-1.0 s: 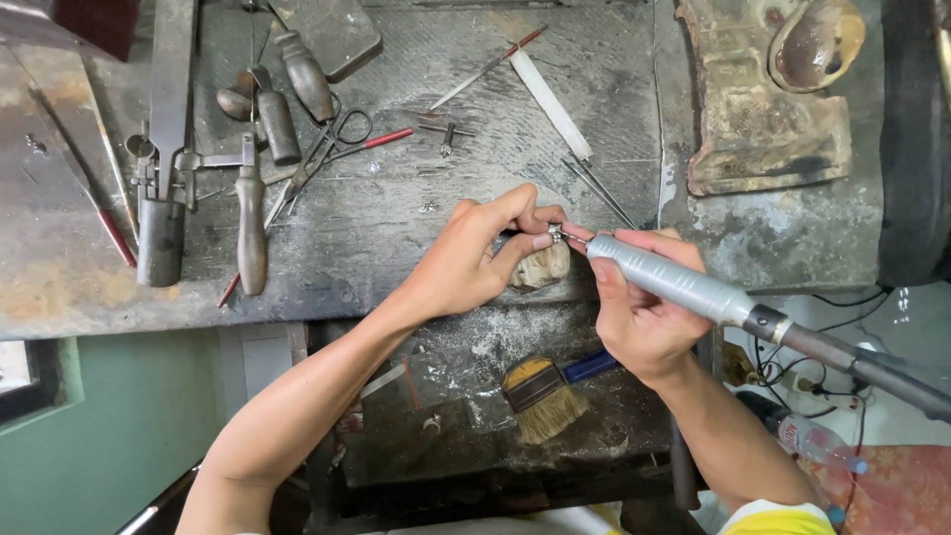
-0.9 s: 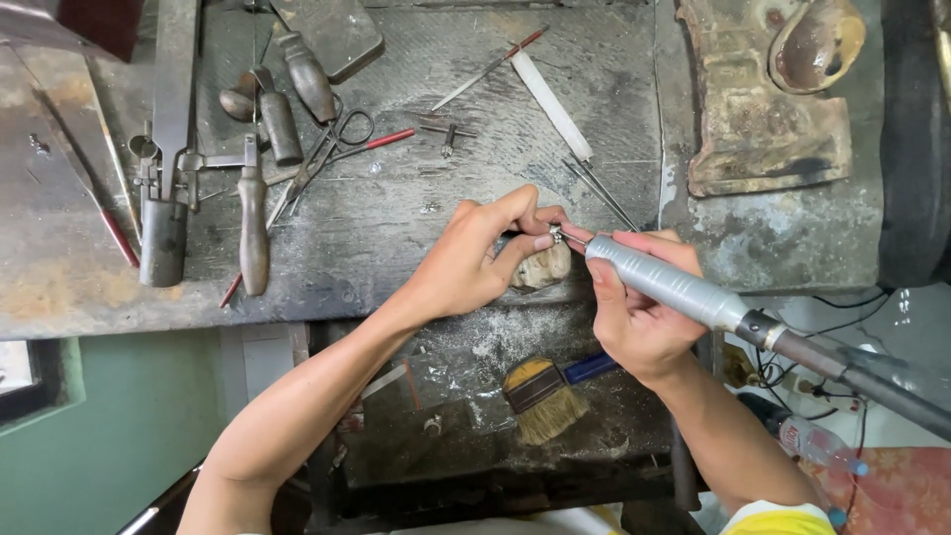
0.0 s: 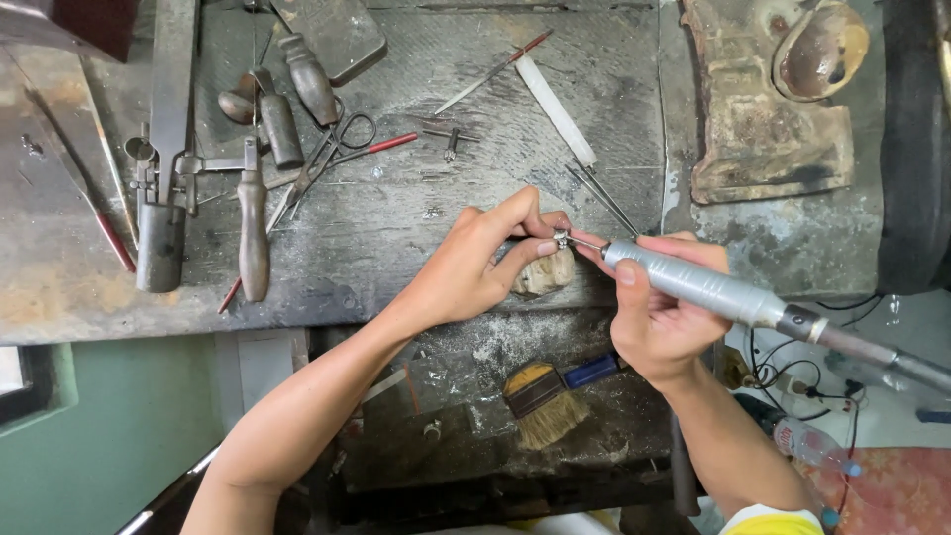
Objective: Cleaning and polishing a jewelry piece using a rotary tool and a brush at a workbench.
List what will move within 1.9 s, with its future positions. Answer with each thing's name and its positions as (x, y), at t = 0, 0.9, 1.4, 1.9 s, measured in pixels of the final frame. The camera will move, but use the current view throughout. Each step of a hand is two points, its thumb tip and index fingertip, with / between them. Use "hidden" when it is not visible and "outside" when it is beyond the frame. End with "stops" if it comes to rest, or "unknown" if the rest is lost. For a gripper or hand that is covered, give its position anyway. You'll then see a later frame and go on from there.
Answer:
silver rotary tool handpiece: (698, 287) (680, 280) (682, 280) (699, 291)
right hand: (629, 260)/(650, 249) (604, 254)/(625, 238) (617, 254)/(638, 241) (629, 262)/(653, 248)

